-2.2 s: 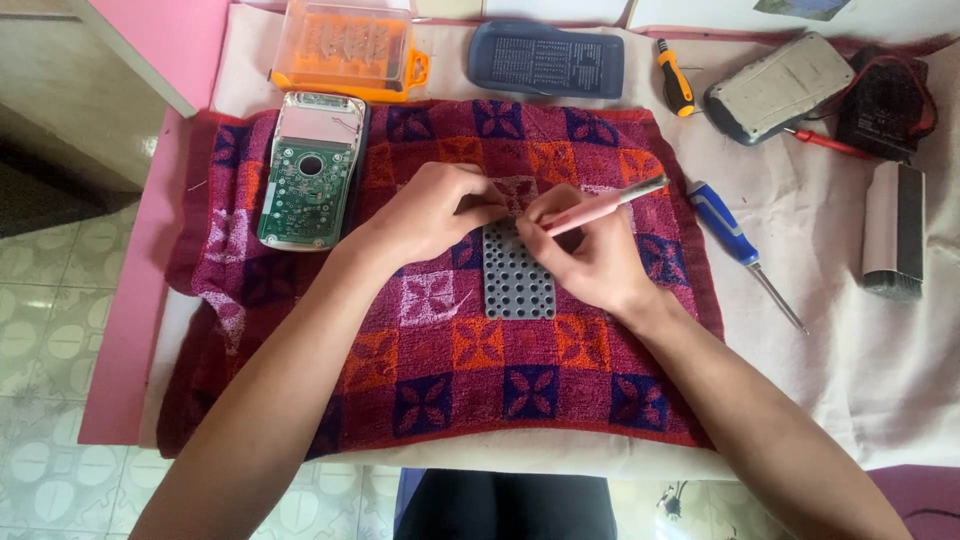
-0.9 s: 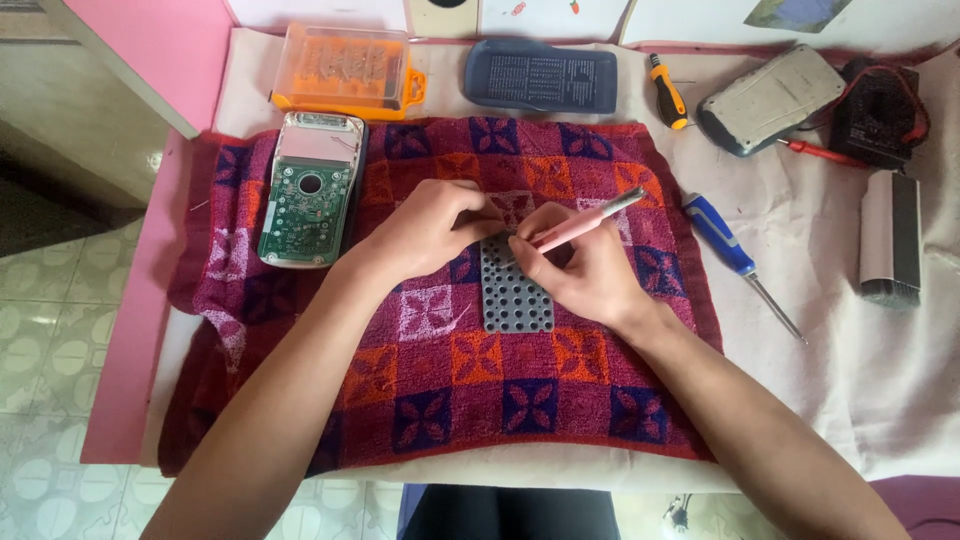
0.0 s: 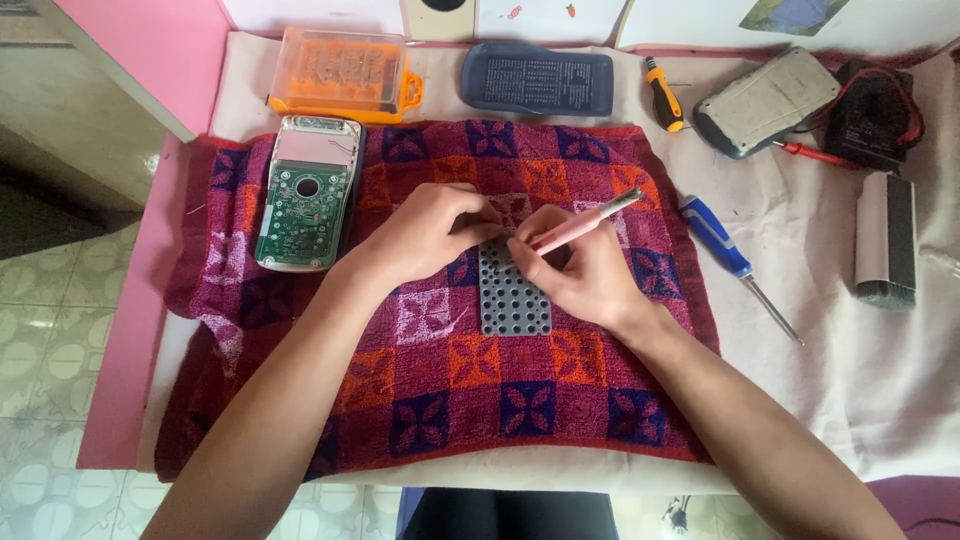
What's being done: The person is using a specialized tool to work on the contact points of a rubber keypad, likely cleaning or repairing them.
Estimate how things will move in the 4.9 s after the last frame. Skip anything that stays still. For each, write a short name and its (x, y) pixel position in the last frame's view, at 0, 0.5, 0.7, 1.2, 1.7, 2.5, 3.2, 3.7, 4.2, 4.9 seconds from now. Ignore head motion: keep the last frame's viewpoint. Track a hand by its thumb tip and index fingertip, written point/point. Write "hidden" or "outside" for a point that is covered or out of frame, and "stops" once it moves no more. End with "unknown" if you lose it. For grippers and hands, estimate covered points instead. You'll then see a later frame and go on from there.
pink pen-shaped tool: (570, 229) (569, 229) (571, 228) (569, 231) (574, 227) (580, 222) (577, 219) (574, 220) (577, 220) (587, 211)
right hand: (509, 248)/(511, 249) (506, 248)/(512, 249) (507, 244)/(510, 245) (507, 250)/(510, 251) (514, 241)/(516, 239) (517, 239)/(522, 239) (518, 235)/(522, 239) (514, 237)/(517, 240) (515, 235)/(521, 236) (520, 227)/(523, 233)

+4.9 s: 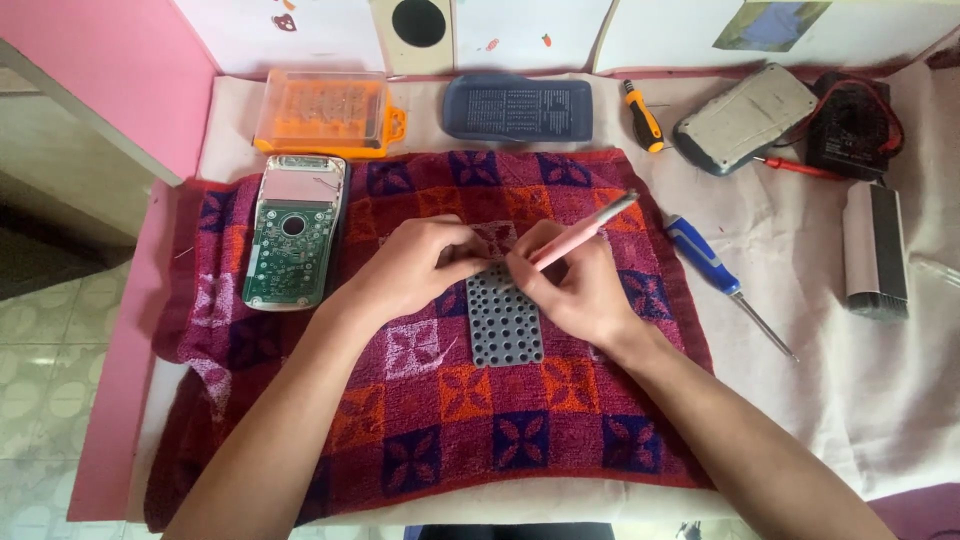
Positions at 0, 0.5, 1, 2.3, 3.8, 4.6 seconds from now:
left hand: (484, 266)/(491, 259) (484, 263)/(490, 254) (484, 263)/(489, 255) (491, 268)/(490, 256) (497, 346)/(499, 271) (497, 348)/(505, 269)
right hand: (505, 258)/(509, 263) (502, 268)/(506, 272) (507, 253)/(509, 258) (527, 246)/(526, 254) (508, 261)/(511, 267) (516, 246)/(518, 253)

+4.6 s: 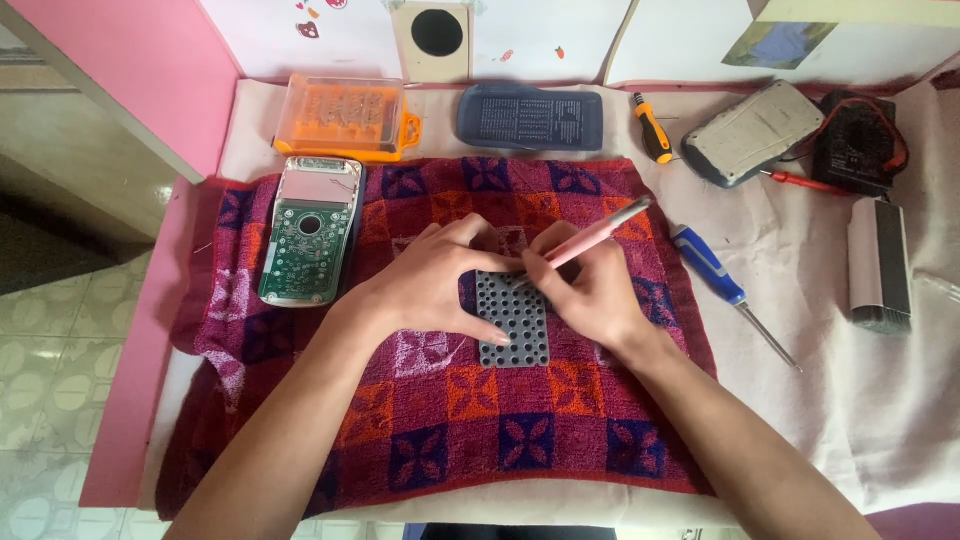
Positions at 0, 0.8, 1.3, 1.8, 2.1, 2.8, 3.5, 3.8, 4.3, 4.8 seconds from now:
pink pen-shaped tool: (578, 243) (573, 244) (580, 248) (574, 252) (576, 240) (575, 230) (582, 236) (570, 247) (560, 254) (562, 252)
right hand: (524, 256)/(526, 263) (521, 262)/(522, 271) (525, 265)/(528, 271) (521, 268)/(524, 277) (523, 257)/(530, 271) (530, 250)/(532, 261) (531, 253)/(533, 269) (522, 262)/(522, 268) (510, 270)/(518, 274) (516, 269)/(518, 275)

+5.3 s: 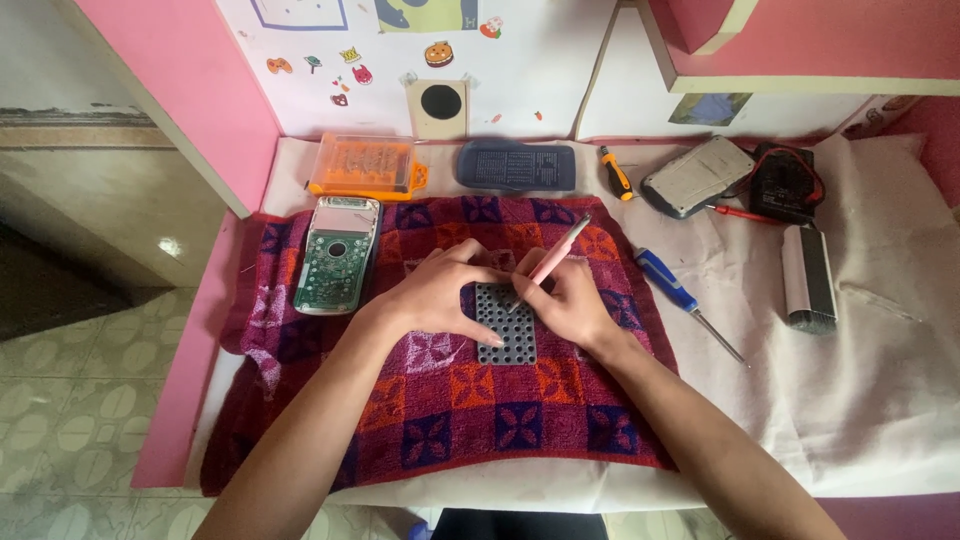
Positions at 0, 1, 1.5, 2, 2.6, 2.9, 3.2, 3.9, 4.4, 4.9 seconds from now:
left hand: (497, 353)/(501, 292) (499, 353)/(498, 294) (501, 350)/(501, 294) (499, 354)/(503, 293) (499, 352)/(499, 292) (500, 352)/(502, 291) (501, 353)/(500, 294) (501, 351)/(500, 296) (502, 307)/(505, 295) (498, 306)/(504, 285)

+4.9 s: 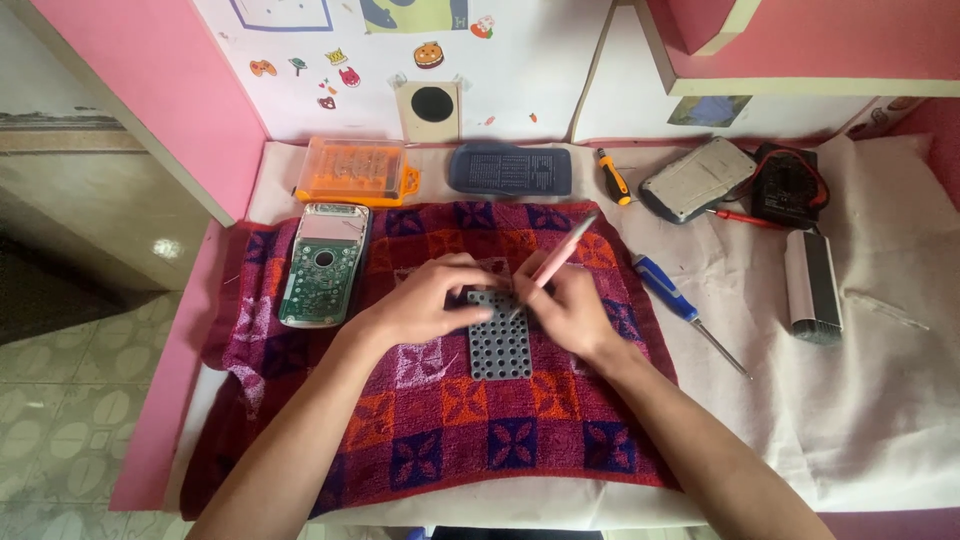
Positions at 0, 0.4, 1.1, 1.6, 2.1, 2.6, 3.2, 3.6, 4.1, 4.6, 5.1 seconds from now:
left hand: (492, 315)/(499, 293) (484, 298)/(498, 288) (501, 324)/(500, 299) (502, 352)/(505, 305) stops

